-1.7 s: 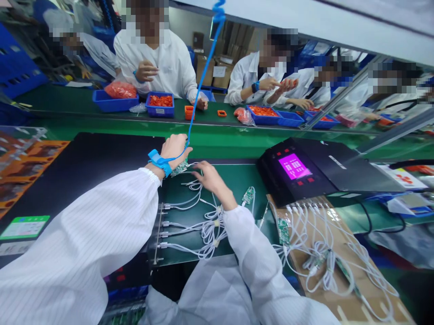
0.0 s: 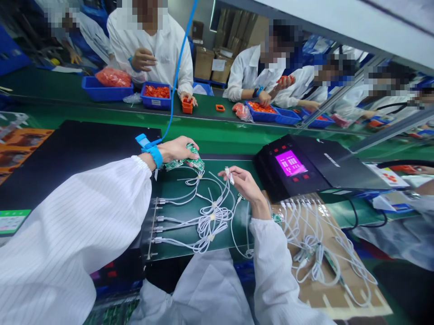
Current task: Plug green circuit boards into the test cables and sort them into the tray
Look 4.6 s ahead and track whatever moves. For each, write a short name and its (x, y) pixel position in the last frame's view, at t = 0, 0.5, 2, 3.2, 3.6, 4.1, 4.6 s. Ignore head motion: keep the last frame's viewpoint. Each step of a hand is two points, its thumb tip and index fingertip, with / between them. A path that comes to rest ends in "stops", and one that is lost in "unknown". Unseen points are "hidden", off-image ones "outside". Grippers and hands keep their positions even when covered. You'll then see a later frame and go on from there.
white test cable: (232, 190) (231, 189) (221, 188) (238, 178) stops
left hand: (200, 159)/(200, 151) (200, 158)/(200, 152) (200, 159)/(200, 151) (203, 152)/(201, 142) (203, 149)/(200, 138) stops
right hand: (227, 174)/(226, 173) (222, 178)/(219, 166) (202, 174)/(202, 171) (220, 156)/(216, 157) (223, 155)/(219, 157) stops

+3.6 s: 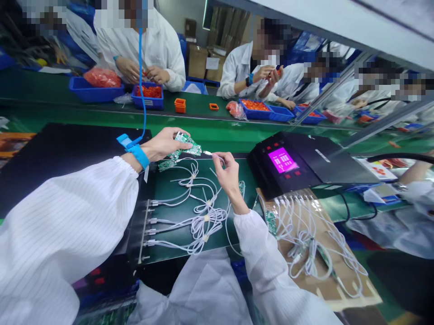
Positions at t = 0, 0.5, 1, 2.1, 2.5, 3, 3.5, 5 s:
green circuit board: (189, 144) (190, 145) (189, 145) (191, 143) (191, 145) (189, 144) (190, 149) (200, 150)
white test cable: (226, 176) (225, 176) (224, 176) (224, 180) (222, 180) (212, 175) (212, 175) hidden
left hand: (194, 148)/(191, 138) (194, 148)/(192, 138) (194, 148)/(192, 138) (197, 148)/(194, 137) (196, 150)/(193, 140) (193, 146)/(194, 138) (191, 146)/(196, 145) (198, 147)/(209, 144)
right hand: (214, 154)/(211, 156) (214, 155)/(212, 154) (213, 156)/(211, 155) (212, 154)/(207, 159) (209, 156)/(206, 160) (201, 171)/(198, 173) (186, 178)/(180, 179) (206, 161)/(202, 154)

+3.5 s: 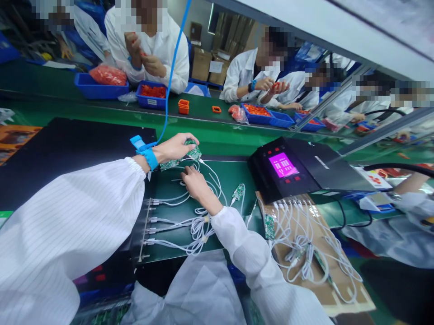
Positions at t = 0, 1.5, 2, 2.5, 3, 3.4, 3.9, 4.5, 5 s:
green circuit board: (193, 150) (204, 152) (205, 153) (207, 152) (208, 151) (207, 152) (207, 153) (202, 142) (202, 139)
green circuit board: hidden (195, 157) (191, 161) (199, 148) hidden hidden hidden hidden hidden
left hand: (195, 147)/(199, 146) (203, 149)/(213, 146) (208, 152)/(214, 149) (207, 153)/(212, 147) (207, 157)/(216, 146) (206, 159)/(216, 147) (209, 155)/(216, 149) (202, 142)/(209, 137) (203, 140)/(212, 136)
right hand: (187, 179)/(181, 180) (210, 163)/(206, 155) (207, 164)/(205, 160) (209, 161)/(206, 159) (210, 160)/(207, 159) (210, 160)/(206, 160) (212, 162)/(210, 161) (208, 162)/(206, 162) (206, 161)/(204, 161)

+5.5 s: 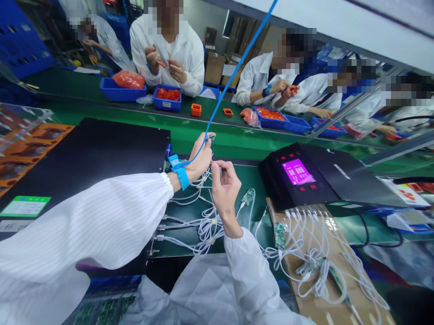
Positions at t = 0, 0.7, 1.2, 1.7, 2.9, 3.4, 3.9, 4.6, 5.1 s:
green circuit board: (210, 137) (202, 130) (210, 143) (217, 155) (215, 157) (222, 164) (227, 165) stops
white test cable: hidden hidden hidden hidden (229, 191) (237, 196) stops
left hand: (209, 140)/(216, 135) (201, 132)/(208, 126) unknown
right hand: (214, 165)/(212, 165) (243, 151)/(242, 152) (219, 152)/(219, 151) (236, 178)/(238, 178) (219, 191)/(224, 188) (236, 190)/(237, 191) (235, 188)/(233, 190) (238, 186)/(236, 189) (238, 186)/(236, 187)

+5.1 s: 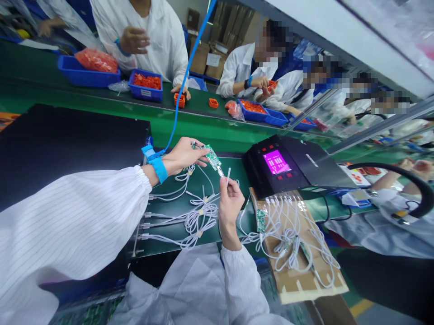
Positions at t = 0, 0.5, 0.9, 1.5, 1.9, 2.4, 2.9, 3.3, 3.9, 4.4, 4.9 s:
green circuit board: (212, 158) (212, 157) (213, 156) (213, 157) (212, 159) (219, 156) (223, 161) (222, 163) (219, 160) (220, 160) (218, 164)
green circuit board: (195, 145) (195, 145) (196, 145) (196, 146) (196, 147) (201, 147) hidden hidden hidden hidden (204, 151)
white test cable: (224, 186) (225, 185) (225, 185) (225, 185) (222, 186) (223, 181) (215, 180) hidden hidden hidden hidden
left hand: (210, 150)/(207, 148) (210, 149)/(207, 147) (211, 149)/(208, 148) (211, 150)/(208, 149) (211, 153)/(207, 151) (217, 153)/(209, 154) (219, 165)/(218, 165) (217, 165)/(218, 165) (214, 165)/(216, 165) (216, 165)/(218, 163) (215, 167)/(214, 171)
right hand: (223, 179)/(221, 179) (223, 177)/(221, 179) (226, 177)/(219, 179) (225, 176)/(217, 179) (222, 176)/(215, 179) (232, 180)/(226, 183) (226, 174)/(224, 169) (225, 172)/(222, 167) (222, 168)/(219, 166) stops

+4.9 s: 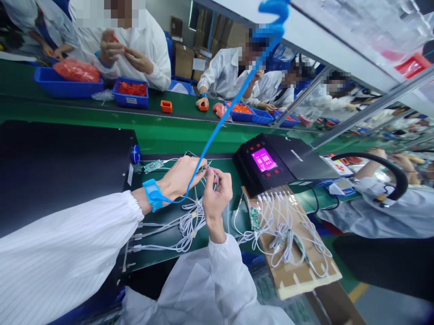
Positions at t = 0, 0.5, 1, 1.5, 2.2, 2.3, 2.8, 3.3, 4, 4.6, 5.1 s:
green circuit board: (204, 168) (205, 169) (205, 165) (193, 170) (194, 172) (194, 172) (203, 177) (202, 180) (196, 182) stops
white test cable: hidden hidden (196, 196) (196, 196) (197, 200) (199, 202) (213, 202) (213, 203) (207, 207) stops
left hand: (204, 171)/(203, 175) (204, 170)/(203, 175) (205, 167)/(204, 170) (184, 166)/(182, 161) (187, 158)/(185, 157) (191, 162)/(188, 161) (209, 177)/(204, 173) (208, 179)/(205, 177) (204, 184)/(201, 179) (203, 184)/(199, 181) (205, 180)/(201, 176)
right hand: (212, 172)/(209, 171) (212, 171)/(208, 170) (211, 170)/(210, 162) (197, 171)/(197, 168) (197, 201)/(194, 198) (199, 202)/(198, 200) (210, 201)/(205, 201) (211, 200)/(203, 200) (202, 204)/(195, 208) (201, 203)/(193, 206) (202, 201)/(195, 201)

